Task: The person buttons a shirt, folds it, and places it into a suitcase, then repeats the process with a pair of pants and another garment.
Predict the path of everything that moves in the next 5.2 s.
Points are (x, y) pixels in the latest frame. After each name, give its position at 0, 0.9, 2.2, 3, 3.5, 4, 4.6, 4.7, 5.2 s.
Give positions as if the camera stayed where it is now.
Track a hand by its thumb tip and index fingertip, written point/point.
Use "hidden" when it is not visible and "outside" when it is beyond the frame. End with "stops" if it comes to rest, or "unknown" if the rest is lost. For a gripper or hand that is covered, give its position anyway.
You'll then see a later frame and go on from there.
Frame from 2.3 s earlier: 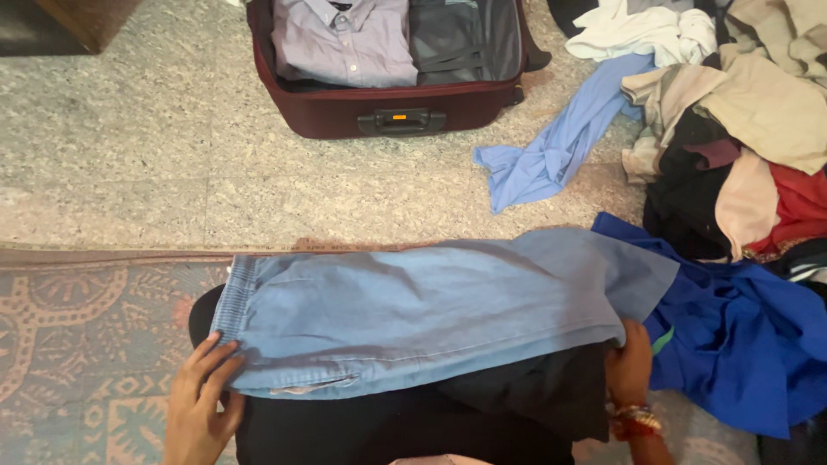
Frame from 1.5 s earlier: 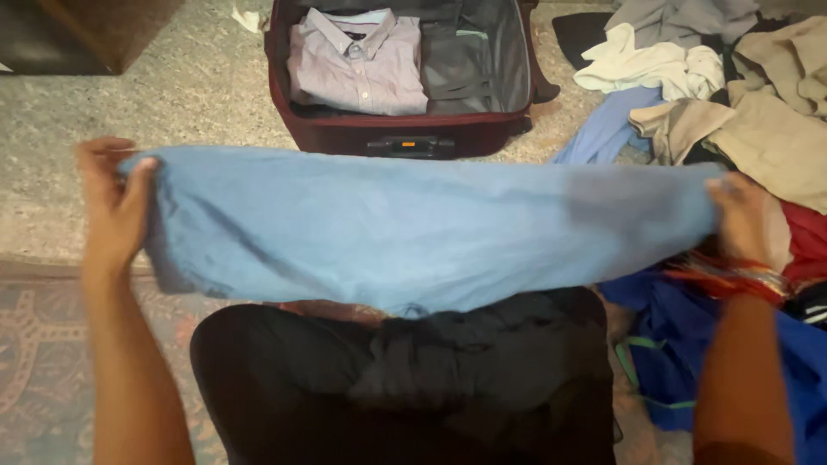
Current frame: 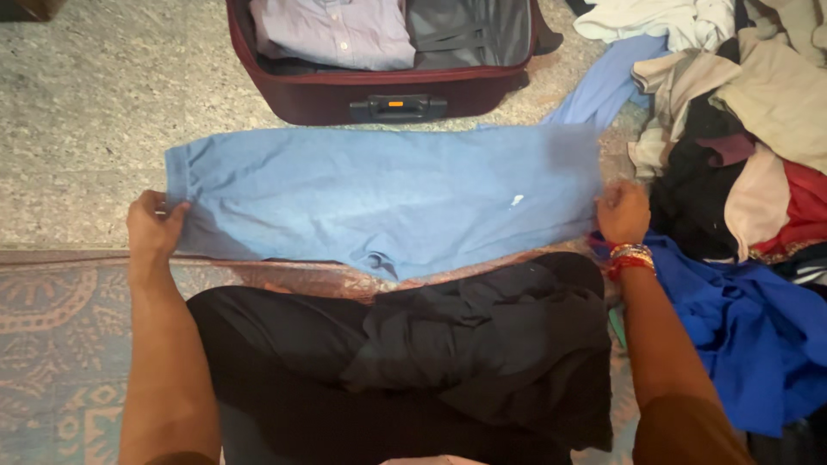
light blue pants: (388, 196) (399, 203) (394, 208) (397, 194) (365, 200) (344, 205) (378, 197) stops
left hand: (189, 206)/(165, 205) (200, 217)/(181, 217) (244, 249)/(246, 242) (420, 275)/(435, 205) (422, 211)/(402, 180) (378, 212)/(367, 178) (416, 194)/(418, 175) (394, 197)/(380, 174) (392, 212)/(392, 170)
right hand: (591, 200)/(609, 196) (627, 199)/(636, 202) (592, 185)/(610, 183) (596, 155)/(613, 144) (490, 159)/(502, 153) (470, 207)/(484, 193) (465, 186)/(464, 170) (444, 189)/(436, 183) (447, 210)/(465, 193)

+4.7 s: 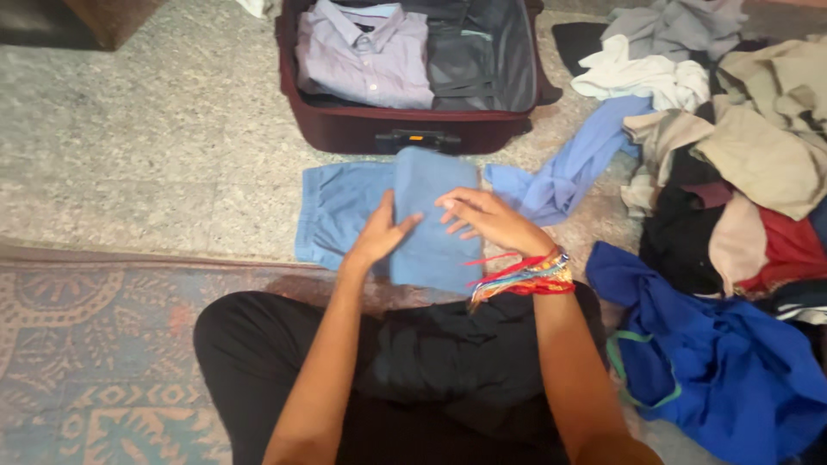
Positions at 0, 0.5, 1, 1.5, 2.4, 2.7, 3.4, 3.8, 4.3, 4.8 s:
light blue pants: (394, 217) (390, 218) (394, 221) (347, 223) (345, 220) (347, 224) (393, 218) (398, 223) (407, 220) (408, 228)
left hand: (411, 216)/(399, 195) (408, 230)/(411, 192) (389, 186)/(400, 186) (342, 199)/(316, 167) (356, 292)/(361, 269) (368, 279)/(382, 270) (356, 268)/(353, 262) (363, 258)/(344, 245) (354, 275)/(351, 253) (340, 186)/(333, 203)
right hand: (460, 209)/(452, 205) (457, 235)/(474, 221) (408, 235)/(418, 206) (362, 298)/(349, 252) (383, 210)/(393, 199) (387, 174)/(398, 169) (470, 209)/(482, 213) (466, 208)/(475, 214) (480, 207)/(483, 209) (465, 179)/(469, 187)

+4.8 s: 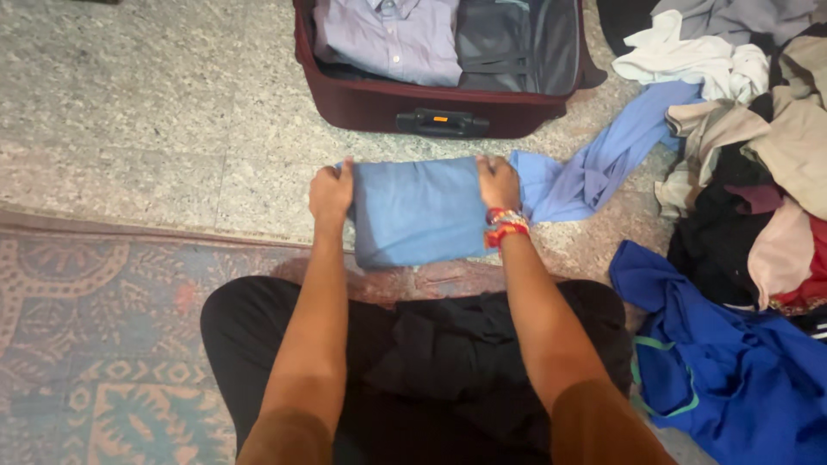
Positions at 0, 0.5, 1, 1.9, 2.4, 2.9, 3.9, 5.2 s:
light blue pants: (419, 211) (422, 204) (427, 203) (441, 213) (440, 213) (431, 215) (416, 222) outside
left hand: (348, 163)/(341, 181) (346, 155)/(337, 175) (382, 178)/(363, 156) (396, 246)/(399, 197) (391, 253)/(405, 201) (432, 277)/(446, 217) (389, 213)/(355, 192) (457, 21)/(392, 2)
right hand: (481, 161)/(485, 170) (495, 150)/(497, 160) (461, 182)/(482, 152) (427, 269)/(423, 218) (477, 210)/(509, 203) (476, 209)/(472, 204) (451, 208)/(444, 201) unknown

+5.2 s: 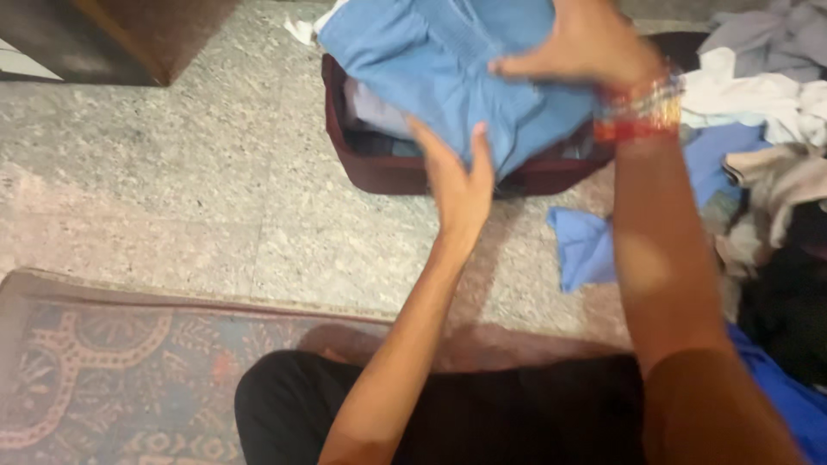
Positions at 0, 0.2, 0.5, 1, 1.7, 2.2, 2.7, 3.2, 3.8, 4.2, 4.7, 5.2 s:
light blue pants: (459, 71) (431, 50) (438, 52) (438, 57) (423, 64) (447, 86) stops
beige pants with dark stripes: (811, 161) (811, 161) (811, 161) (811, 161) (811, 161) (811, 161) outside (578, 267) (542, 278) (495, 301) (498, 293) (501, 369)
left hand: (481, 126)/(414, 109) (495, 136)/(478, 129) (411, 107)/(401, 66) (398, 77)/(415, 54) (407, 115)/(379, 69) (410, 213)/(398, 153) (479, 269)/(468, 217) (462, 295)/(481, 282) (428, 298)/(413, 255) (455, 307)/(463, 289) (439, 292)/(435, 274) (516, 351)/(516, 323)

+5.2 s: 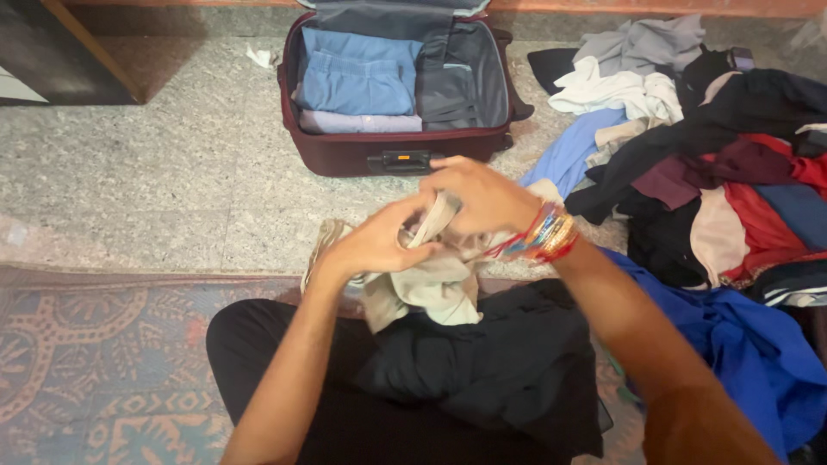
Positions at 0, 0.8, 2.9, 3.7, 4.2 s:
beige pants with dark stripes: (420, 265) (425, 165) (681, 88) (433, 233) (425, 242)
left hand: (430, 247)/(429, 226) (394, 83)/(364, 82) unknown
right hand: (441, 217)/(423, 190) (524, 141)/(543, 127) (694, 176)/(698, 165) (373, 307)/(371, 300) (361, 300)/(362, 291)

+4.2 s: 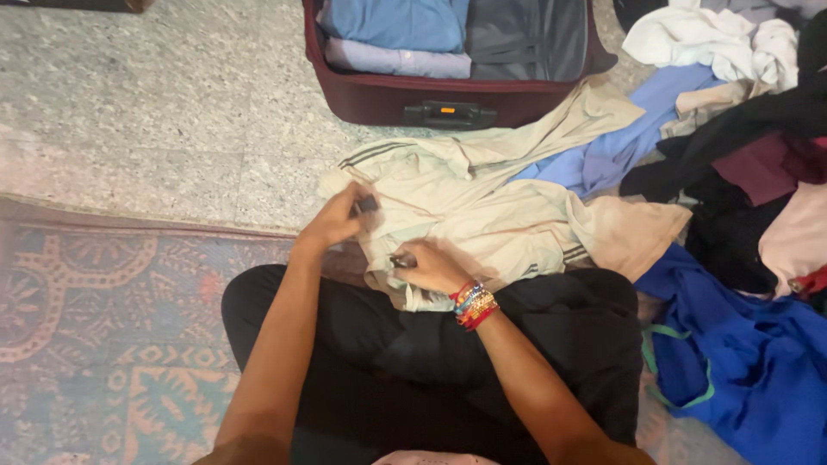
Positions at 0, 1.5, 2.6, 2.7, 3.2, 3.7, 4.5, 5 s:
beige pants with dark stripes: (472, 213) (484, 203) (480, 204) (482, 204) (480, 202) stops
left hand: (371, 218)/(367, 197) (376, 189)/(372, 182) (381, 209)/(381, 205) (375, 213)/(376, 208) (383, 230)/(382, 220) (427, 221)/(430, 209) (436, 218)/(427, 219) (438, 215)/(427, 216)
right hand: (397, 272)/(398, 261) (460, 228)/(470, 214) (397, 263)/(393, 251) (400, 263)/(400, 251) (505, 201)/(522, 186) (448, 229)/(450, 227) (443, 222)/(450, 218) (450, 220)/(449, 210)

